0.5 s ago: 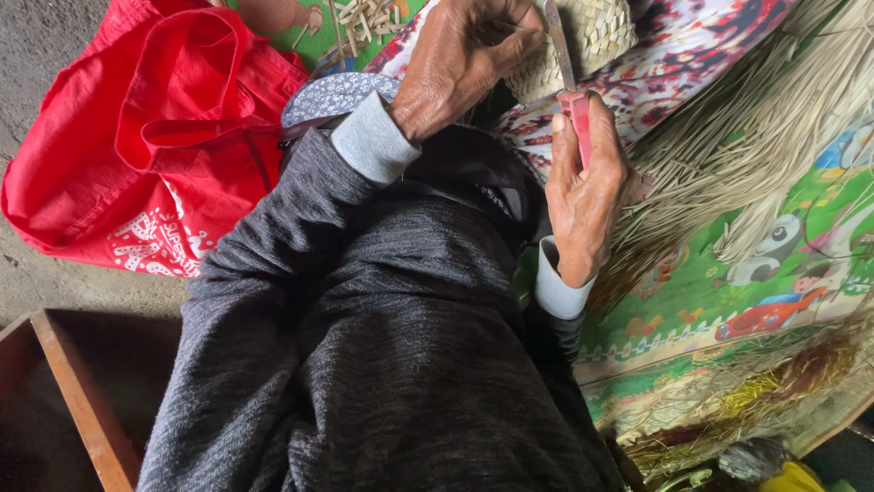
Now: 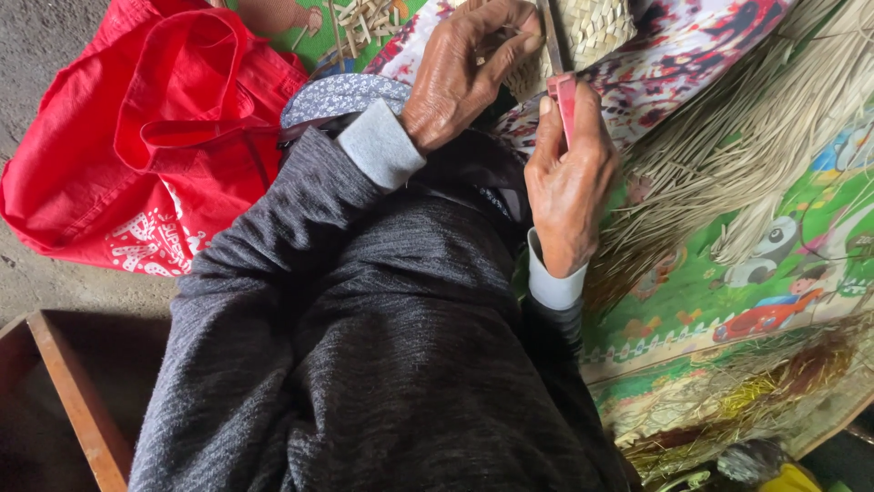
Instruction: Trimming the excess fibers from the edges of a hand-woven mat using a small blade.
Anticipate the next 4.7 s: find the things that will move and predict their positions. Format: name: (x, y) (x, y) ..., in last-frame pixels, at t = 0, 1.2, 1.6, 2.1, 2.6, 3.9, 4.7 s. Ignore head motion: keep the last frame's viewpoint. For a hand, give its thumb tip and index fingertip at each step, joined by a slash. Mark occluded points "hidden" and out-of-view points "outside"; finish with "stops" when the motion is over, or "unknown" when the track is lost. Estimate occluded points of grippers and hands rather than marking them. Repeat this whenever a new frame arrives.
small knife with pink handle: (561, 79) (580, 73) (581, 72) (577, 80) (612, 97) (571, 89) (571, 89)
hand-woven straw mat: (579, 33) (560, 28) (566, 24) (574, 30) (566, 41) (575, 41) (576, 43)
left hand: (539, 31)/(525, 51) outside/(381, 1) (543, 48)/(533, 9) (554, 43)/(539, 24) (534, 27)/(526, 51) (538, 26)/(521, 46) (539, 24)/(520, 45)
right hand: (550, 100)/(559, 89) (569, 96)/(581, 79) (572, 92)/(553, 82) (571, 100)/(548, 87) (599, 118)/(584, 105) (565, 112)/(569, 94) (565, 112)/(566, 94)

